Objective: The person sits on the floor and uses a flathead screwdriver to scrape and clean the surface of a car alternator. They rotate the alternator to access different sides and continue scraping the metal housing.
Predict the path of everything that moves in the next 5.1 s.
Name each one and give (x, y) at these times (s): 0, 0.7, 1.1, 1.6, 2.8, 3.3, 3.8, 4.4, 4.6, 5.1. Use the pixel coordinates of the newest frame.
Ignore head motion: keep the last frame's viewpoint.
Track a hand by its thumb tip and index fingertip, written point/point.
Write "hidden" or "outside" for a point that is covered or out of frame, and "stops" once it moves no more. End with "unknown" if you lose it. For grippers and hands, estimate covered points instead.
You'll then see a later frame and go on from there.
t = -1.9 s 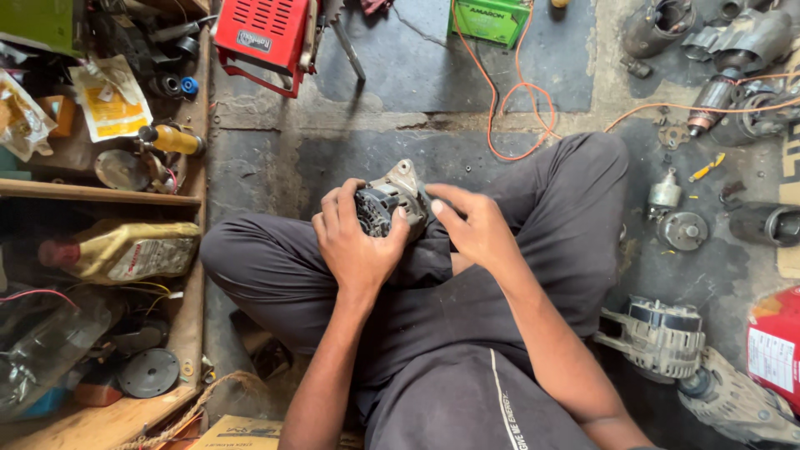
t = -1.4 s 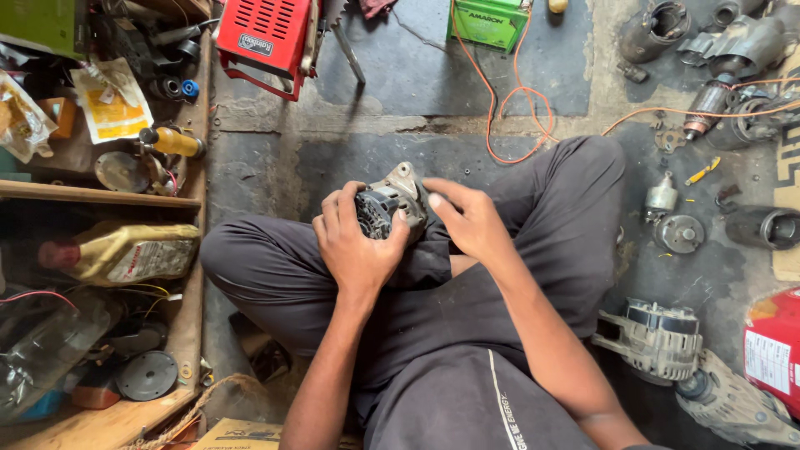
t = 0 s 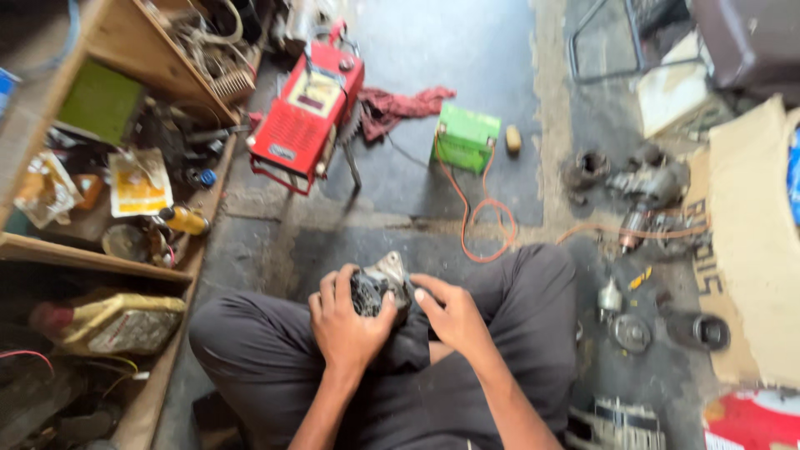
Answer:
silver car alternator with black rear cover: (380, 290) (386, 288) (385, 287) (381, 293) (398, 287) (381, 309) (371, 304) (367, 306) (366, 301) (372, 293)
blue-handled flathead screwdriver: (418, 290) (426, 285) (422, 282) (441, 296) (443, 296) (445, 298) (446, 320) (435, 332) (440, 327) (435, 320)
left hand: (387, 295)/(353, 267) (393, 291)/(358, 263) (392, 293)/(355, 264) (400, 309)/(352, 265) (420, 298)/(381, 248) (392, 338)/(364, 293) (380, 336)/(355, 293) (374, 330)/(340, 314) (366, 318)/(330, 284) (368, 296)/(339, 257)
right hand: (417, 293)/(414, 277) (422, 289)/(416, 274) (424, 289)/(418, 274) (444, 303)/(441, 288) (442, 304)/(446, 284) (449, 307)/(450, 287) (452, 332)/(447, 311) (425, 340)/(425, 311) (430, 334)/(431, 304) (433, 331)/(430, 308)

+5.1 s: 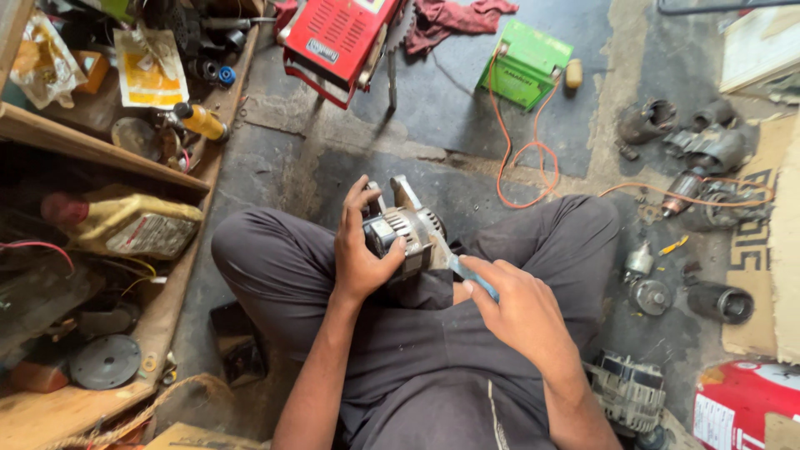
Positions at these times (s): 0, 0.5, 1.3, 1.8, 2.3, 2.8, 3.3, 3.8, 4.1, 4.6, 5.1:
blue-handled flathead screwdriver: (471, 275) (468, 270) (464, 263) (463, 256) (460, 258) (461, 258) (461, 256) (453, 244) (452, 244) (450, 237) (449, 237)
right hand: (469, 287)/(467, 261) (467, 274)/(463, 255) (467, 273)/(464, 253) (470, 271)/(470, 253) (473, 273)/(470, 255) (467, 269)/(465, 250) (465, 264)/(462, 247) (464, 257)/(459, 242) (463, 256)/(459, 241) (461, 256)/(458, 238) (455, 251)/(454, 240)

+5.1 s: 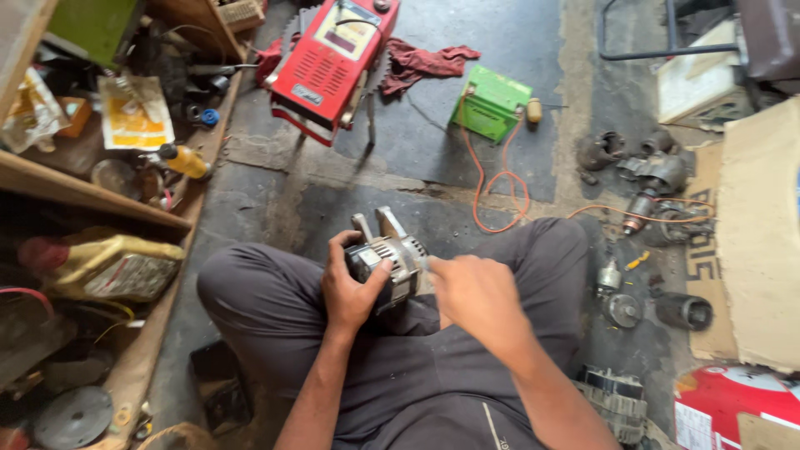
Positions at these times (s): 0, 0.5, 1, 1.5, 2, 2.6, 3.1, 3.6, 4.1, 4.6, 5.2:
blue-handled flathead screwdriver: (428, 265) (434, 275) (439, 280) (435, 273) (433, 280) (434, 275) (442, 288) (440, 288) (433, 278) (426, 273) (429, 271)
right hand: (434, 278)/(432, 268) (437, 286)/(439, 278) (440, 291)/(444, 286) (442, 288)/(449, 288) (436, 285)/(437, 276) (440, 290)/(438, 274) (434, 289)/(432, 272) (440, 292)/(435, 276) (438, 289)/(433, 273) (436, 289)/(431, 273) (434, 282)/(429, 267)

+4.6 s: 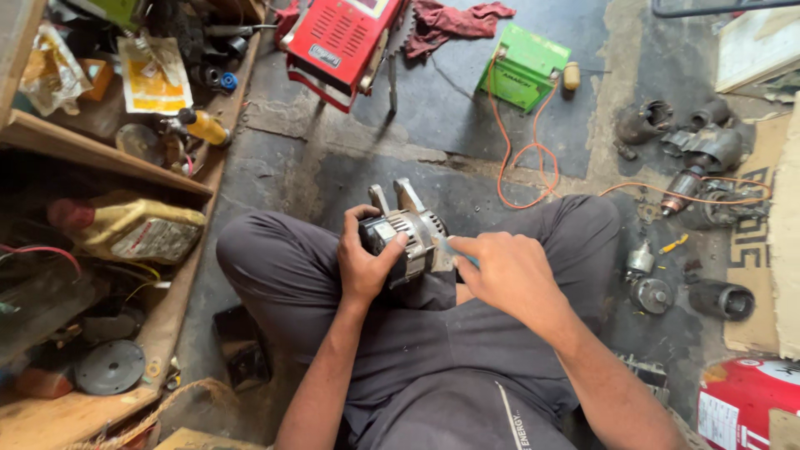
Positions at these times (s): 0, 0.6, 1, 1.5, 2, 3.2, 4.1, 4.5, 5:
blue-handled flathead screwdriver: (452, 249) (456, 247) (467, 252) (455, 249) (468, 258) (465, 253) (470, 256) (470, 261) (457, 249)

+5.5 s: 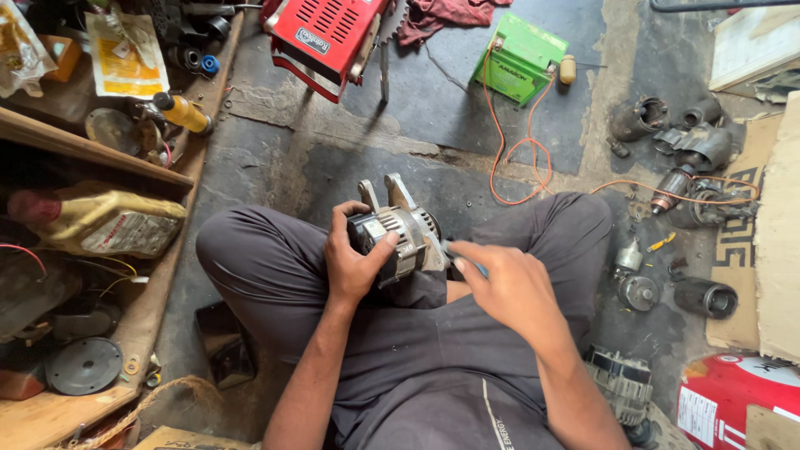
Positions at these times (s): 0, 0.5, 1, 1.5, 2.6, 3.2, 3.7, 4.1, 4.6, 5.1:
blue-handled flathead screwdriver: (460, 256) (449, 254) (455, 262) (451, 263) (448, 252) (451, 254) (440, 243) (449, 252) (449, 254) (451, 258)
right hand: (458, 263)/(450, 245) (458, 273)/(453, 254) (459, 274)/(455, 258) (457, 281)/(453, 261) (455, 273)/(451, 253) (452, 272)/(447, 251) (452, 264)/(447, 244) (460, 273)/(453, 253) (457, 274)/(452, 256) (455, 269)/(447, 250)

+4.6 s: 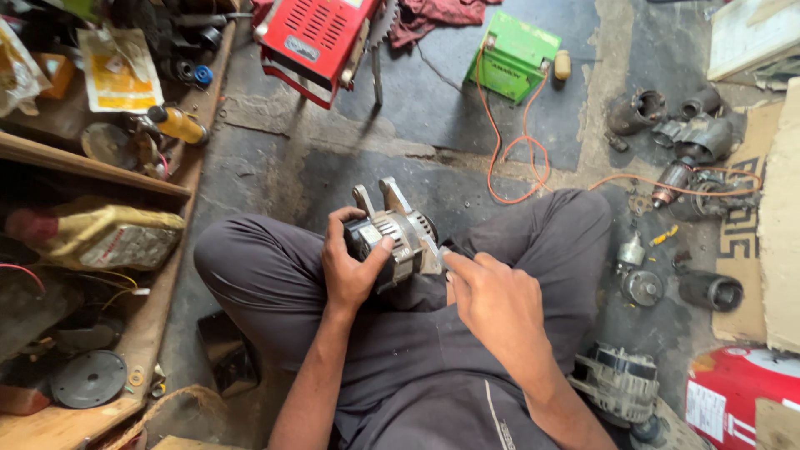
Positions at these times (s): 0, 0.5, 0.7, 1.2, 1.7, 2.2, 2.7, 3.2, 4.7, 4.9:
blue-handled flathead screwdriver: (445, 257) (448, 262) (444, 256) (441, 253) (442, 252) (447, 259) (446, 258) (440, 247) (455, 252) (424, 238)
left hand: (388, 241)/(360, 216) (389, 241)/(360, 214) (390, 241)/(362, 216) (388, 240)/(361, 216) (387, 240)/(360, 216) (387, 241)/(359, 216) (388, 240)/(360, 215) (389, 241)/(361, 216) (382, 250)/(346, 203) (380, 249)/(342, 196)
right hand: (453, 278)/(449, 259) (452, 272)/(444, 254) (455, 274)/(447, 255) (452, 272)/(447, 254) (452, 268)/(447, 251) (449, 269)/(443, 251) (446, 265)/(440, 248) (451, 266)/(446, 248) (446, 254)/(445, 235) (414, 239)/(414, 223)

